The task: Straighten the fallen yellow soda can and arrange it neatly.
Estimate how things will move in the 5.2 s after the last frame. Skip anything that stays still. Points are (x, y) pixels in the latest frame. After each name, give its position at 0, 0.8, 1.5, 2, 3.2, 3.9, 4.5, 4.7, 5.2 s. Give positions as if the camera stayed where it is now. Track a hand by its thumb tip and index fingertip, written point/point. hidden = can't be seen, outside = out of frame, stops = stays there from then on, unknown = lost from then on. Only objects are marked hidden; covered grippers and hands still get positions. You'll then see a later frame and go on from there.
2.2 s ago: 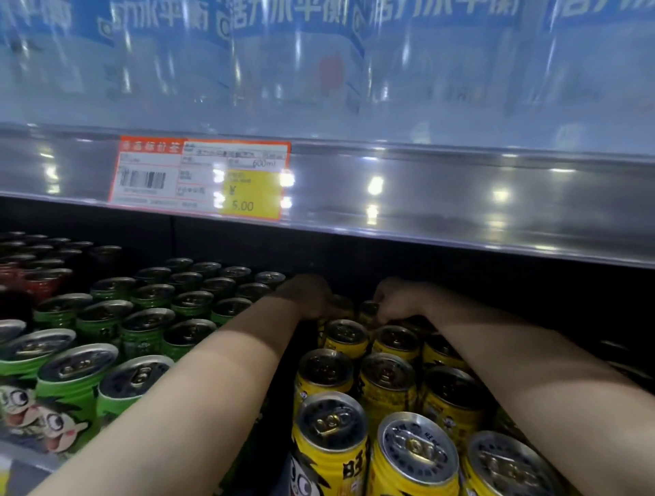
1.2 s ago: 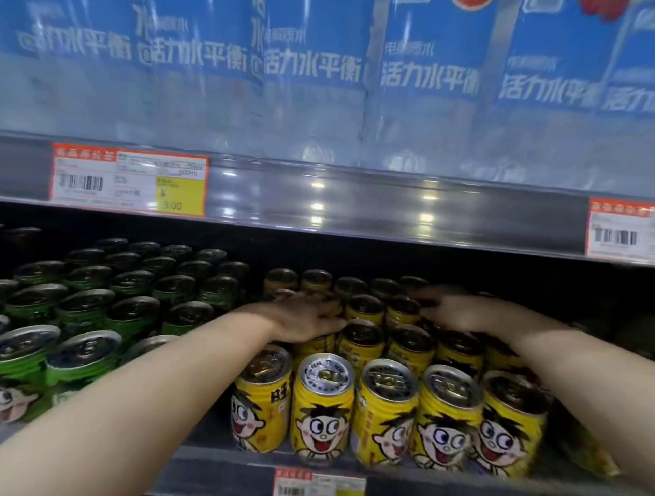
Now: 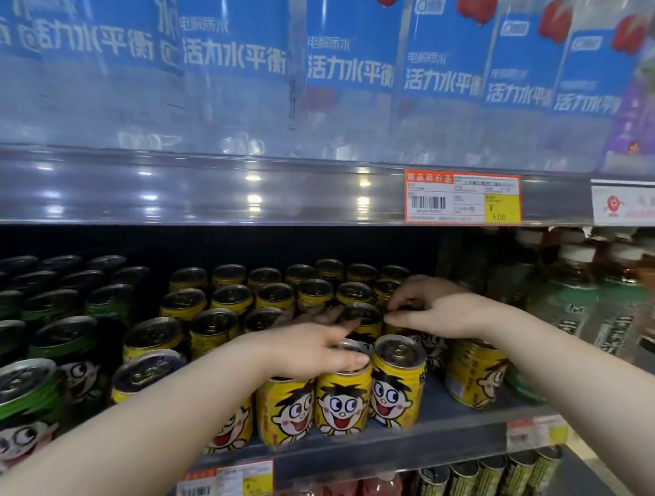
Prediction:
yellow cartoon-face can: (476, 370) (474, 369) (448, 375) stops
left hand: (368, 358)/(362, 319) (417, 385)/(426, 330) (418, 384)/(426, 329) (425, 348)/(416, 321) (298, 338)/(293, 304) stops
right hand: (382, 320)/(380, 309) (469, 367)/(469, 314) (438, 337)/(425, 289) (444, 342)/(415, 299) (409, 290)/(407, 268) (367, 264)/(364, 262) (338, 278)/(333, 272) (328, 278)/(326, 255) (338, 278)/(332, 266)

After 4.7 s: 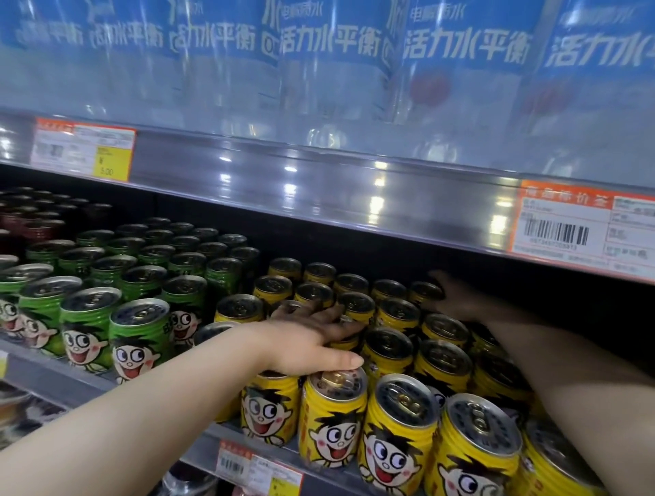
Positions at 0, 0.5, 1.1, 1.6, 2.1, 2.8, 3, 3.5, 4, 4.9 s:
yellow cartoon-face can: (220, 368) (220, 368) (220, 368) (220, 368) (220, 368) (220, 368) (220, 368) (220, 368) (208, 373) (203, 361)
yellow cartoon-face can: (333, 417) (333, 417) (333, 417) (333, 417) (333, 417) (333, 417) (333, 417) (333, 417) (333, 417) (313, 414)
left hand: (358, 357)/(365, 322) (359, 358)/(364, 320) (360, 358)/(367, 321) (360, 357)/(367, 320) (361, 357)/(367, 321) (365, 350)/(368, 319) (365, 317)/(357, 313) (261, 373)/(289, 325) (224, 380)/(265, 317) (283, 410)/(315, 324)
right hand: (420, 303)/(424, 278) (431, 305)/(429, 291) (460, 314)/(459, 308) (518, 320)/(511, 323) (525, 339)/(519, 335) (528, 360)/(531, 369) (477, 384)/(484, 379) (418, 383)/(406, 376) (420, 384)/(404, 379) (319, 415)/(319, 343)

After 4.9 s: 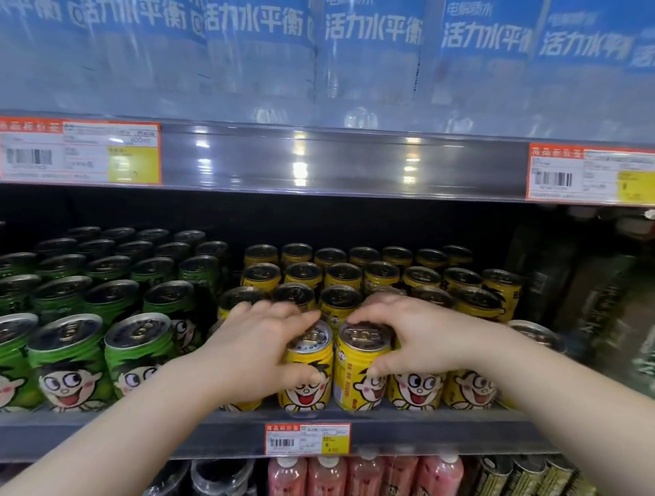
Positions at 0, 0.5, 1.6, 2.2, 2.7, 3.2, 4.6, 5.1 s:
yellow cartoon-face can: (532, 343) (532, 343) (522, 367) stops
yellow cartoon-face can: (501, 294) (501, 294) (501, 294) (496, 292) (497, 295) (494, 289) (479, 277) (483, 280)
yellow cartoon-face can: (362, 368) (366, 394) stops
left hand: (333, 375)/(329, 296) (401, 374)/(398, 292) (433, 375)/(424, 299) stops
right hand: (360, 370)/(336, 312) (481, 366)/(451, 307) (531, 385)/(494, 319) (482, 304)/(483, 268) (488, 306)/(484, 271) (482, 295)/(490, 268) (473, 288)/(472, 260) (474, 289)/(475, 258)

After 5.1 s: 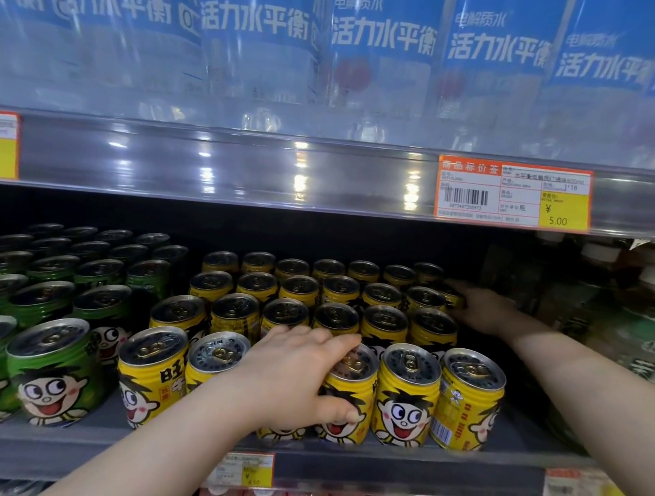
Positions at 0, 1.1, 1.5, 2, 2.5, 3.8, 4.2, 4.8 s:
yellow cartoon-face can: (450, 302) (524, 409) stops
yellow cartoon-face can: (429, 273) (429, 273) (429, 273) (430, 274) (438, 282) (483, 339) (488, 344) (488, 344)
left hand: (364, 406)/(368, 321) (367, 410)/(368, 324) (392, 350)/(374, 317) (383, 350)/(373, 333) (378, 350)/(372, 339) (381, 348)/(372, 332) (379, 349)/(371, 333) (343, 333)/(331, 310)
right hand: (439, 311)/(445, 278) (525, 430)/(486, 346) (458, 313)/(461, 312) (427, 281)/(433, 269) (440, 292)/(428, 267) (457, 330)/(456, 301) (432, 336)/(426, 310) (390, 336)/(378, 310)

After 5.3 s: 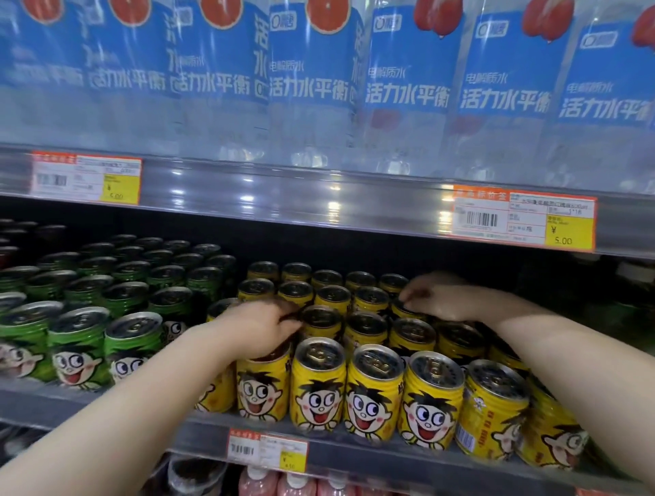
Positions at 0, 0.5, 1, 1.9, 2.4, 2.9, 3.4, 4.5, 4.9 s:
yellow cartoon-face can: (491, 411) (491, 411) (491, 411) (484, 425) (492, 413) (493, 408) (488, 419) (475, 445) (475, 445)
yellow cartoon-face can: (554, 428) (554, 428) (554, 428) (554, 428) (554, 428) (549, 436) (487, 491) stops
yellow cartoon-face can: (217, 380) (209, 374) (205, 374) (196, 368) (196, 368) (196, 368) hidden hidden hidden
yellow cartoon-face can: (317, 386) (317, 386) (315, 390) (316, 414) (317, 401) (318, 388) stops
left hand: (304, 317)/(304, 302) (231, 322)/(244, 307) (225, 373)/(240, 323) (356, 397)/(362, 326) (383, 383)/(395, 344) (335, 379)/(341, 323) (280, 381)/(289, 314) (259, 381)/(277, 330) (258, 377)/(275, 330)
right hand: (401, 304)/(395, 300) (339, 315)/(330, 305) (297, 390)/(295, 333) (442, 379)/(438, 354) (494, 408)/(485, 362) (546, 416)/(532, 366) (486, 384)/(454, 345) (351, 396)/(350, 336) (366, 406)/(361, 328)

